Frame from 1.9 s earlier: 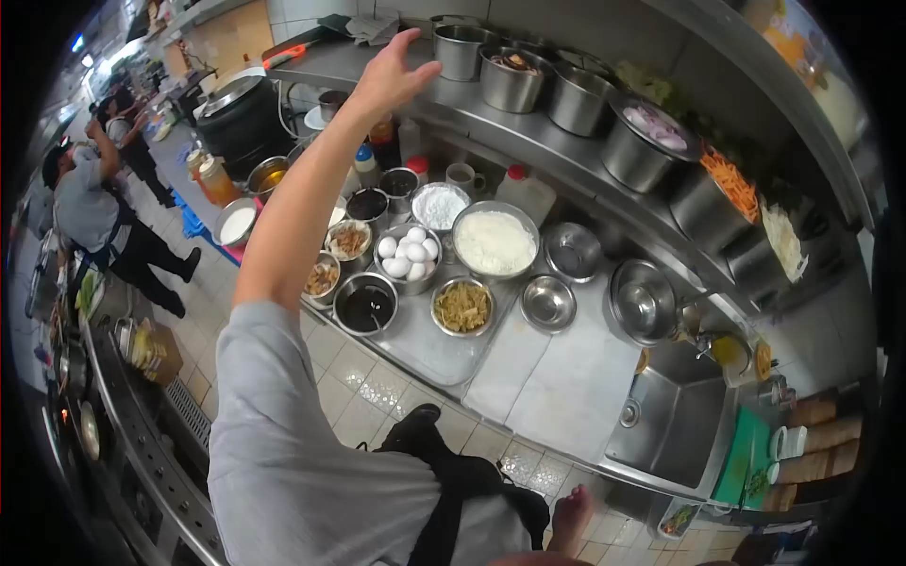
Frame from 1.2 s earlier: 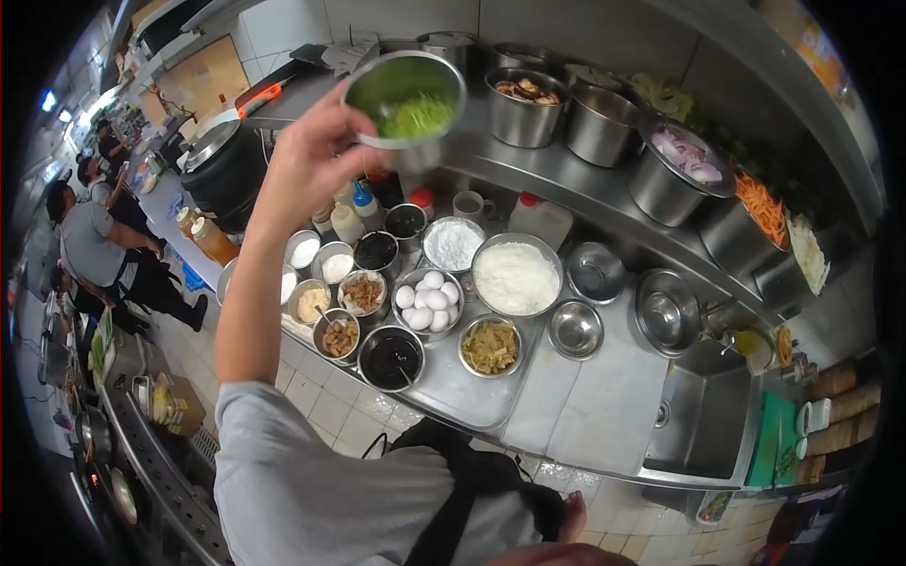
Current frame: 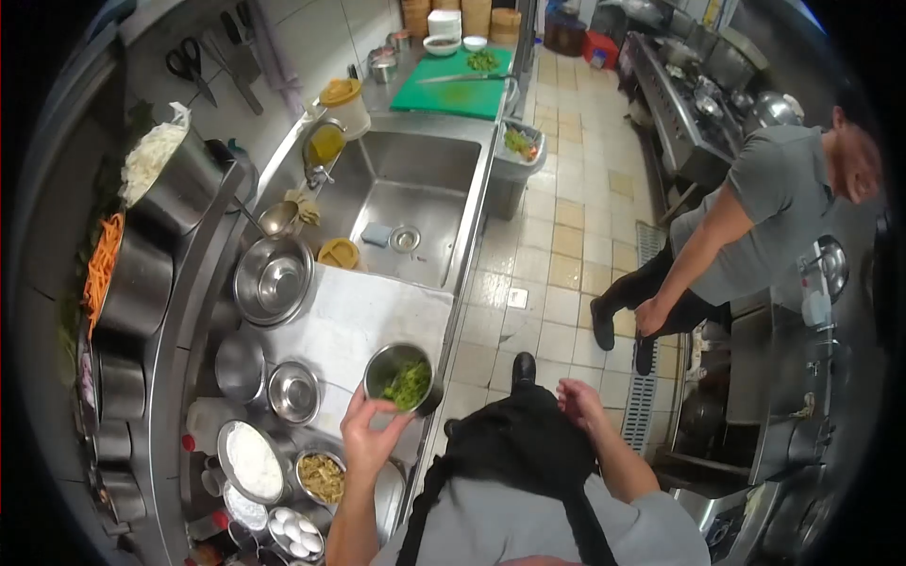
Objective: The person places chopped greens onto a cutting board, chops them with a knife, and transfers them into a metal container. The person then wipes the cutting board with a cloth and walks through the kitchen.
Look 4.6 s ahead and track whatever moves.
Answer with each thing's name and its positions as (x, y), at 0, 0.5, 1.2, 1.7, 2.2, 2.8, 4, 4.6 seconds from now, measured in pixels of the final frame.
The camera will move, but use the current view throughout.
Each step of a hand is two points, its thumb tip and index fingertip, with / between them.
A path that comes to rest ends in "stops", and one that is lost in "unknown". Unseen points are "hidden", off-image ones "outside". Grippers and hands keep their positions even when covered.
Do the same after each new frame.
small steel container: (402, 378) (478, 293) (479, 201) (452, 147) (418, 111) (407, 135) (469, 90) (452, 69)
finely chopped light greens: (408, 385) (469, 311) (472, 227) (445, 170) (413, 130) (407, 156) (463, 112) (452, 88)
left hand: (409, 417)/(395, 410) (489, 327)/(478, 321) (478, 226)/(471, 214) (447, 166)/(442, 153) (412, 127)/(403, 114) (408, 155)/(398, 147) (482, 103)/(478, 97) (465, 80)/(456, 75)
right hand: (566, 381)/(562, 382) (617, 287)/(612, 286) (667, 254)/(669, 255) (594, 288)/(591, 291) (549, 246)/(551, 246) (558, 250)/(559, 250) (595, 124)/(591, 127) (558, 99)/(554, 104)

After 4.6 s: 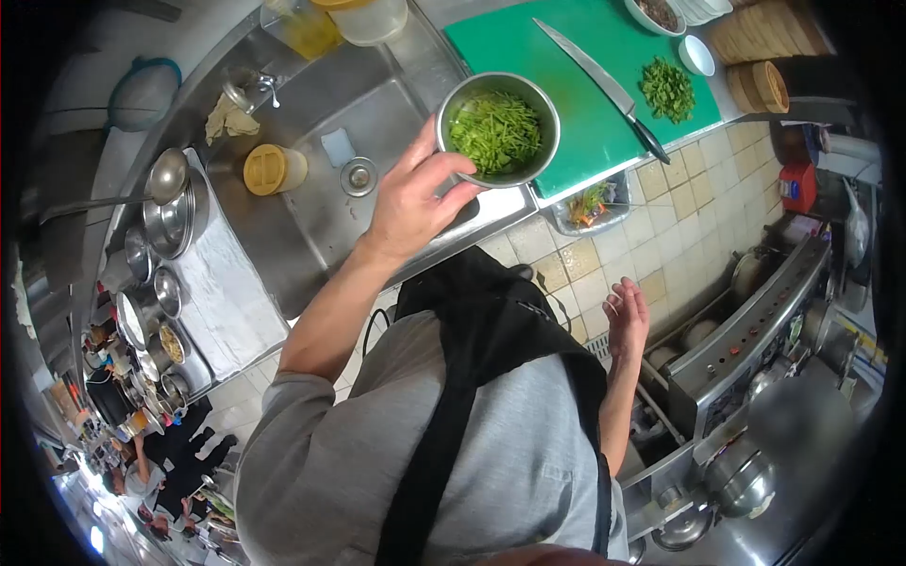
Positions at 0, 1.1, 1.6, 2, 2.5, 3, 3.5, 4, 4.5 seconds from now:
small steel container: (497, 130) (649, 171) (559, 87) (516, 40) (521, 35) (663, 57) (662, 105) outside outside
finely chopped light greens: (495, 133) (638, 172) (568, 89) (537, 71) (501, 53) (537, 44) stops
long knife with black handle: (606, 85) (606, 85) (606, 85) (606, 85) (606, 85) (606, 85) (606, 85) (614, 76) (646, 102)
left hand: (479, 188)/(469, 168) (660, 231)/(659, 219) (508, 212)/(463, 156) (415, 268)/(376, 240) (401, 252)/(365, 220) (559, 168)/(549, 141) (681, 145)/(681, 126) (592, 11)/outside (583, 6)/outside
right hand: (629, 290)/(624, 280) (695, 178)/(646, 165) (613, 76)/(577, 65) (513, 49)/(502, 2) (523, 48)/outside (710, 63)/(661, 35) (706, 96)/(667, 86) (646, 131)/(642, 98) (676, 162)/(671, 139)

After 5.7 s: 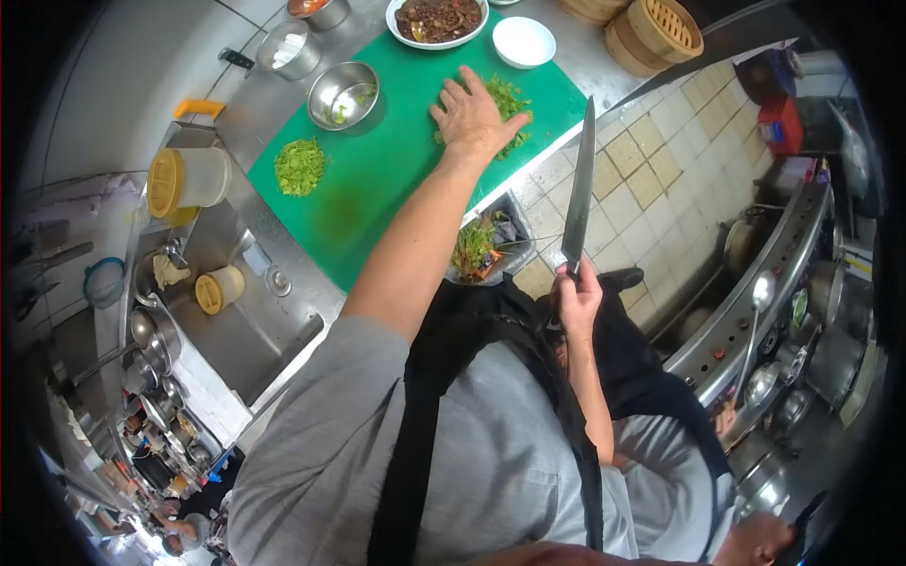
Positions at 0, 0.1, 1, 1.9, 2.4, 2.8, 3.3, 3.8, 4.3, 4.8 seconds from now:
pile of leafy green herbs: (498, 110) (492, 108) (405, 143) (389, 165) (361, 187) (344, 193) (405, 166) (407, 166) (414, 163) (405, 163)
long knife with black handle: (579, 205) (578, 205) (545, 175) (533, 153) (458, 176) (451, 212) (473, 195) (441, 202) (444, 200) (427, 181)
left hand: (520, 115)/(459, 71) (508, 118)/(464, 74) (403, 164)/(392, 108) (382, 185)/(372, 126) (357, 208)/(337, 152) (341, 216)/(311, 160) (421, 187)/(384, 129) (416, 183)/(392, 147) (406, 186)/(398, 154) (415, 188)/(380, 147)
right hand: (562, 276)/(565, 253) (563, 276)/(566, 252) (564, 251)/(568, 224) (568, 225)/(568, 192) (535, 246)/(522, 211) (510, 282)/(505, 253) (511, 273)/(519, 251) (492, 276)/(496, 255) (494, 274)/(499, 263) (483, 246)/(490, 239)

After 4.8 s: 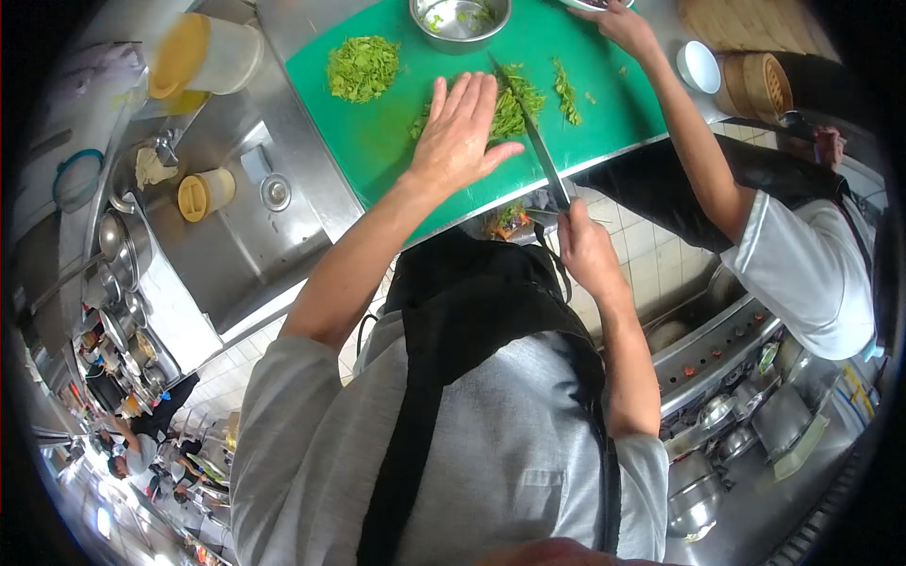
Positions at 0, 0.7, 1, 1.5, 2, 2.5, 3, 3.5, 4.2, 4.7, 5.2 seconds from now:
pile of leafy green herbs: (504, 105) (503, 103) (502, 102) (493, 104) (496, 106) (494, 103) (492, 105) (489, 107) (476, 113) (486, 109) (483, 109)
long knife with black handle: (534, 136) (529, 157) (514, 138) (531, 136) (519, 157) (506, 138) (508, 153) (492, 144) (516, 149) (498, 170) (488, 165)
left hand: (517, 138)/(492, 79) (501, 129)/(484, 91) (500, 130)/(484, 95) (497, 138)/(455, 89) (485, 134)/(468, 100) (487, 138)/(467, 101) (480, 151)/(456, 110) (467, 149)/(467, 130) (463, 144)/(411, 92) (463, 159)/(445, 131) (460, 162)/(453, 142)
right hand: (562, 221)/(572, 217) (557, 250)/(568, 244) (541, 222)/(551, 211) (562, 232)/(573, 229) (553, 246)/(562, 236) (539, 221)/(550, 212) (549, 242)/(561, 234) (526, 221)/(536, 209) (556, 238)/(567, 232) (545, 250)/(556, 243) (535, 237)/(541, 227)

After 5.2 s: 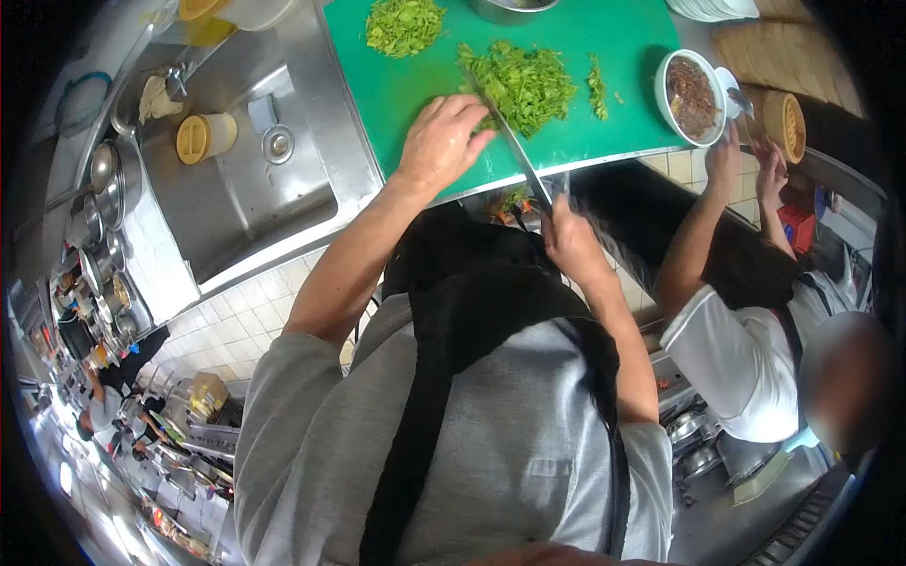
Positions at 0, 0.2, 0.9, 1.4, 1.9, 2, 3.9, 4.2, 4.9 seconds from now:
long knife with black handle: (512, 141) (524, 156) (577, 204) (575, 199) (575, 84) (522, 27) hidden outside outside
left hand: (489, 131)/(486, 111) (479, 114)/(476, 97) (566, 195)/(579, 190) (527, 136)/(508, 132) (492, 245)/(493, 214) (472, 236)/(461, 209) unknown
right hand: (548, 220)/(555, 210) (563, 242)/(571, 231) (598, 260)/(602, 231) (603, 297)/(606, 278) (570, 204)/(563, 175) (489, 121)/(479, 95) unknown

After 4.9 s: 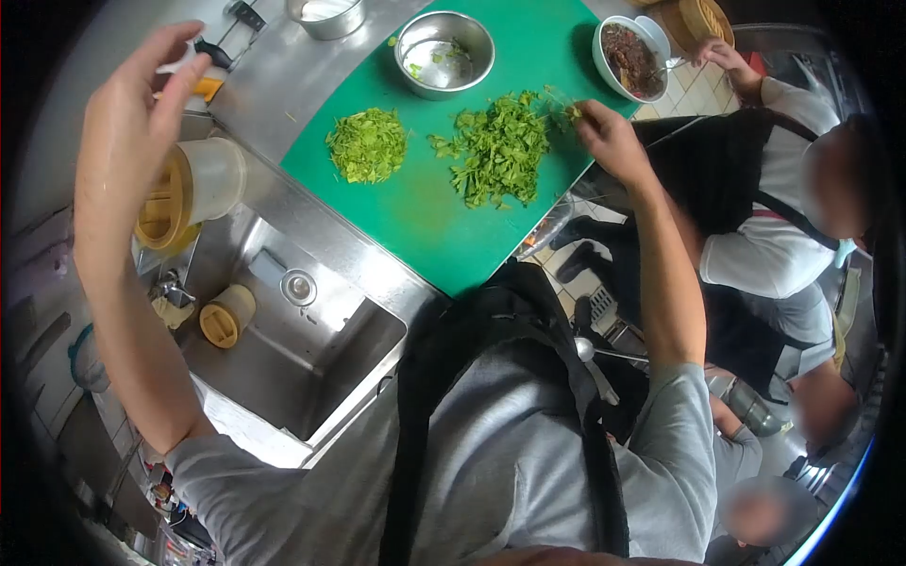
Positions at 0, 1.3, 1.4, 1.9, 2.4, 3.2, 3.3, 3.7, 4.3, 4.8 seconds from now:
small steel container: (444, 54) (444, 54) (444, 54) (444, 54) (450, 57) (494, 120) (486, 123) (488, 149) (489, 186) (465, 237)
pile of leafy green herbs: (498, 149) (515, 132) (514, 134) (489, 143) (493, 142) (489, 152) (487, 150) (481, 150) (485, 181) (454, 219)
left hand: (196, 61)/(193, 31) (521, 140)/(518, 134) (514, 135)/(519, 128) (417, 93)/(402, 50) (423, 95)/(423, 79) (472, 166)/(475, 150) (464, 168)/(466, 151) (455, 190)/(460, 177) (470, 245)/(471, 233) (472, 288)/(460, 274)
right hand: (578, 125)/(574, 113) (552, 167)/(547, 162) (559, 159)/(554, 153) (515, 162)/(515, 104) (524, 152)/(509, 124) (495, 133)/(475, 93) (494, 143)/(468, 105) (498, 145)/(476, 122) (528, 194)/(503, 170) (485, 241)/(480, 235)

